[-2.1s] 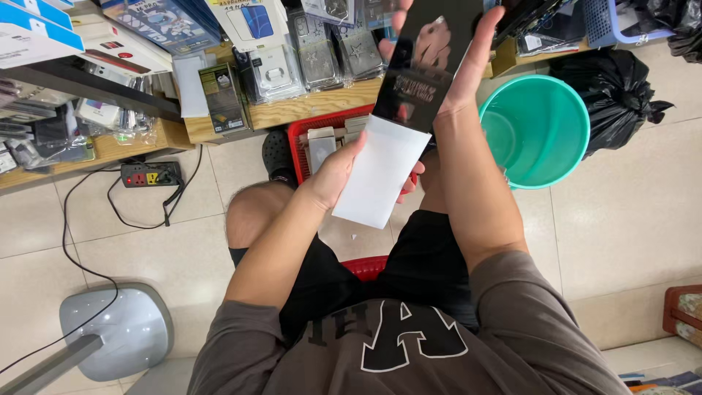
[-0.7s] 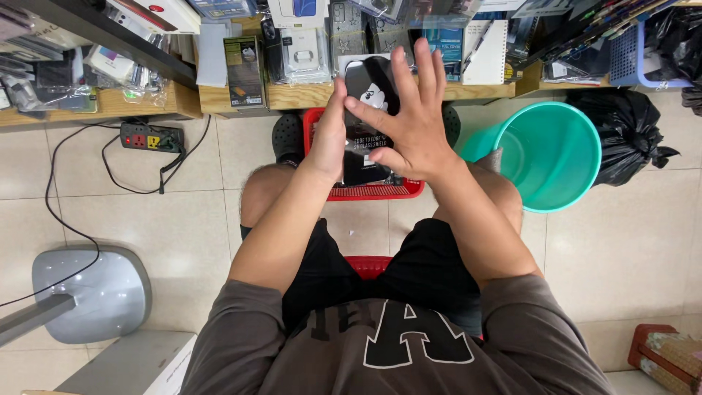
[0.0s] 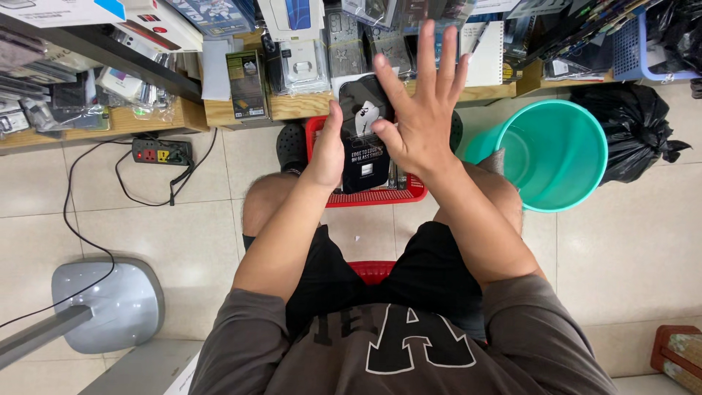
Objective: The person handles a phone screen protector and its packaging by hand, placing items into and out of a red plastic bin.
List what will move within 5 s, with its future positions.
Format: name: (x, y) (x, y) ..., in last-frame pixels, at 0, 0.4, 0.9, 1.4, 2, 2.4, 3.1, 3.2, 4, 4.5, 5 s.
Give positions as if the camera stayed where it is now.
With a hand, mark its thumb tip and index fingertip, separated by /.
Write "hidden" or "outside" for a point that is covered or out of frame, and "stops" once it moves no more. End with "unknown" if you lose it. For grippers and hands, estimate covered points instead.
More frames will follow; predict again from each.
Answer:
black glass screen protector with gorilla print: (363, 134) (360, 130) (328, 105) (308, 94) (366, 122) (311, 94) (366, 125) (365, 126) (324, 103) (330, 110) (350, 125)
white paper sleeve: (342, 82) (337, 76) (334, 36) (352, 123) (364, 58) (256, 44) (355, 72) (347, 76) (300, 124) (324, 41) (344, 64)
left hand: (334, 101)/(374, 82) (328, 95)/(368, 77) (279, 69)/(334, 51) (255, 62)/(327, 47) (329, 84)/(355, 67) (259, 63)/(336, 52) (347, 91)/(374, 83) (346, 93)/(382, 88) (279, 72)/(338, 57) (286, 73)/(343, 61) (324, 87)/(361, 72)
right hand: (374, 131)/(376, 59) (373, 130)/(372, 60) (360, 162)/(330, 124) (354, 162)/(327, 163) (381, 142)/(364, 77) (334, 213)/(304, 170) (357, 153)/(349, 86) (363, 146)/(354, 79) (327, 205)/(305, 159) (343, 188)/(319, 141) (348, 180)/(326, 121)

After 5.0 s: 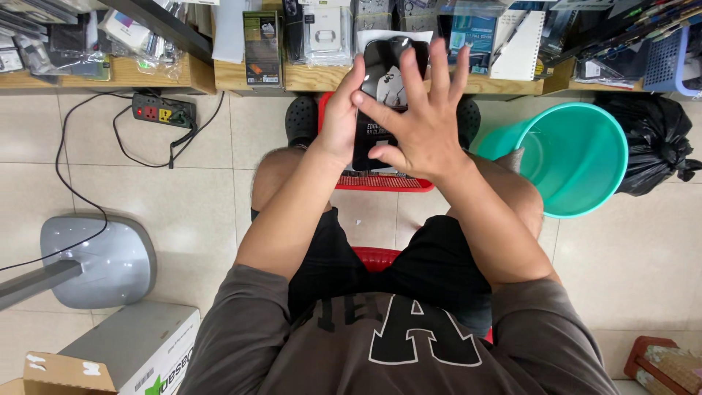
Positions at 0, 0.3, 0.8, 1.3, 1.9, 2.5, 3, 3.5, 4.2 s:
black glass screen protector with gorilla print: (381, 104) (388, 109) (393, 110) (372, 92) (335, 61) (377, 90) (345, 62) (384, 101) (380, 93)
white paper sleeve: (384, 35) (380, 42) (380, 46) (354, 18) (380, 99) (366, 19) outside (402, 152) (373, 19)
left hand: (358, 59)/(401, 46) (365, 66)/(408, 51) (365, 70)/(400, 51) (331, 43)/(390, 36) (281, 17)/(357, 12) (345, 41)/(383, 29) (295, 19)/(365, 9) (353, 48)/(414, 60) (348, 40)/(400, 43)
right hand: (369, 163)/(354, 97) (402, 120)/(413, 42) (400, 118)/(406, 38) (394, 131)/(388, 60) (391, 153)/(350, 130) (369, 144)/(364, 76) (352, 189)/(324, 140) (428, 114)/(409, 46) (417, 104)/(427, 27)

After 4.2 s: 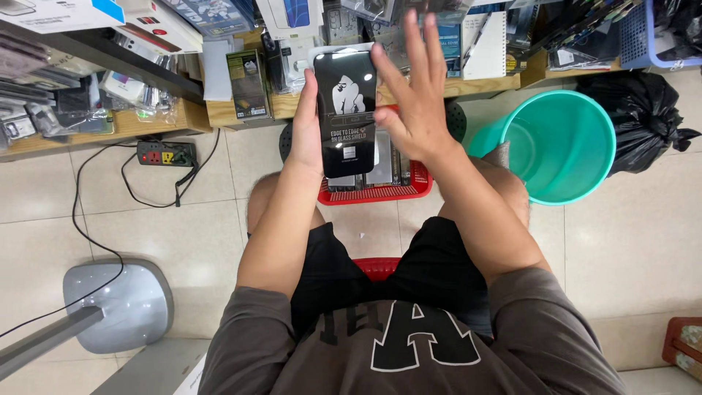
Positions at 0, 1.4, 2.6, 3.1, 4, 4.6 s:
black glass screen protector with gorilla print: (348, 113) (354, 117) (319, 98) (299, 95) (351, 117) (359, 90)
white paper sleeve: (329, 49) (338, 56) (303, 34) (266, 29) (331, 69) (333, 93)
left hand: (309, 71)/(359, 66) (324, 78)/(362, 74) (277, 63)/(329, 50) (249, 61)/(300, 40) (316, 95)/(356, 63) (309, 65)/(320, 33)
right hand: (379, 118)/(376, 50) (368, 121)/(355, 61) (334, 207)/(303, 166) (342, 188)/(310, 156) (378, 101)/(382, 37) (350, 117)/(376, 45)

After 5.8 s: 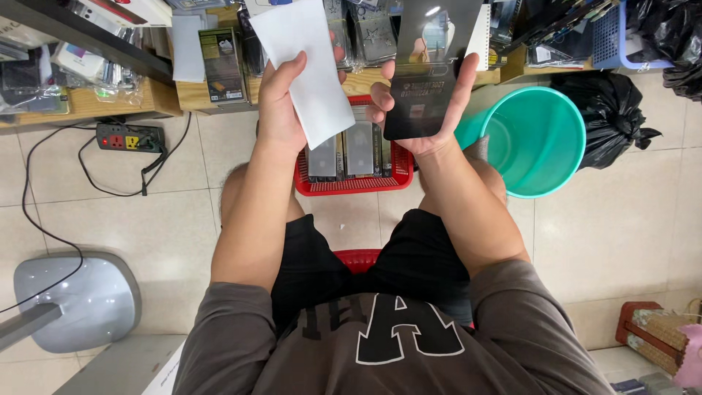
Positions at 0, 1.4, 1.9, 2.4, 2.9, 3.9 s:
black glass screen protector with gorilla print: (431, 66) (397, 69) (395, 78) (395, 103) (382, 109) (386, 104)
white paper sleeve: (306, 69) (317, 80) (325, 87) (324, 79) (322, 74) (328, 74)
left hand: (307, 57)/(315, 30) (321, 58)/(334, 61) (318, 61)/(320, 46) (353, 74)/(329, 52) (349, 75)/(332, 53) (346, 73)/(334, 55)
right hand: (475, 57)/(421, 46) (440, 50)/(394, 25) (437, 58)/(398, 40) (436, 98)/(394, 61) (417, 118)/(376, 68) (426, 98)/(388, 107)

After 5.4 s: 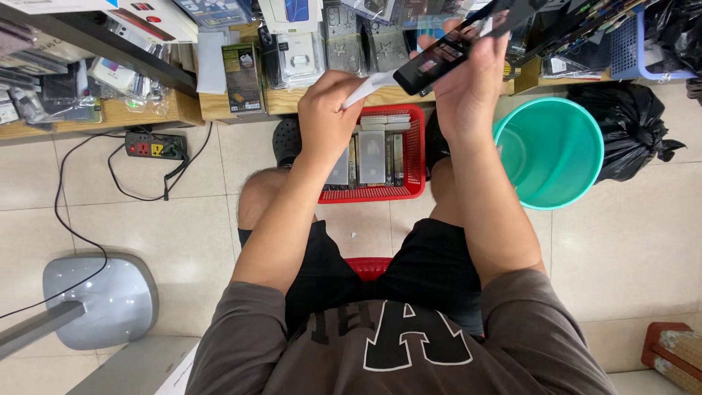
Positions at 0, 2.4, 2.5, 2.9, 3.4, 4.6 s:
white paper sleeve: (372, 156) (372, 156) (372, 156) (372, 156) (373, 152) (335, 192)
right hand: (484, 46)/(486, 11) (348, 157)/(349, 157) (348, 160)/(348, 159) (357, 158)/(370, 150) (376, 169)/(387, 177) (337, 172)/(349, 168)

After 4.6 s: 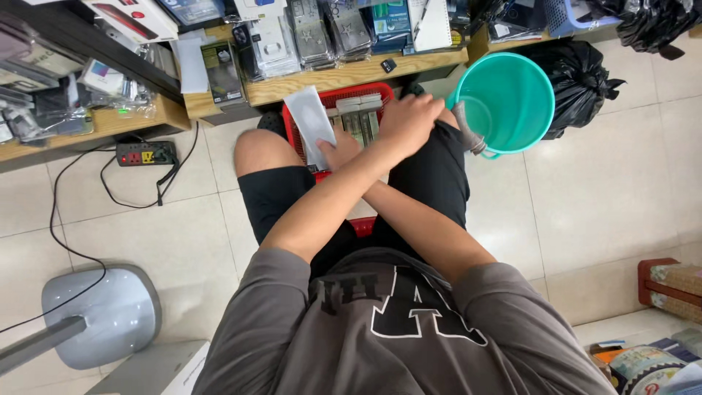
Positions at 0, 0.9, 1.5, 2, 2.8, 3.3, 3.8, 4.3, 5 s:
black glass screen protector with gorilla print: hidden hidden hidden (307, 125) (382, 179) (427, 136) (357, 203) (337, 210) (324, 206)
white paper sleeve: (311, 126) (340, 174) (304, 209) (319, 204) (362, 266) (361, 264) (352, 293) (333, 293) (306, 290)
left hand: (429, 128)/(432, 116) (295, 167)/(297, 146) (300, 174)/(308, 165) (313, 170)/(317, 157) (363, 218)/(403, 204) (348, 210)/(404, 213) (322, 191)/(382, 182) (304, 187)/(358, 175) (293, 186)/(330, 171)
right hand: (314, 137)/(326, 136) (344, 172)/(346, 166) (340, 236)/(358, 186) (350, 217)/(356, 201) (426, 187)/(367, 148) (502, 84)/(443, 57) (393, 151)/(352, 140) (386, 168)/(342, 146) (359, 214)/(320, 190)

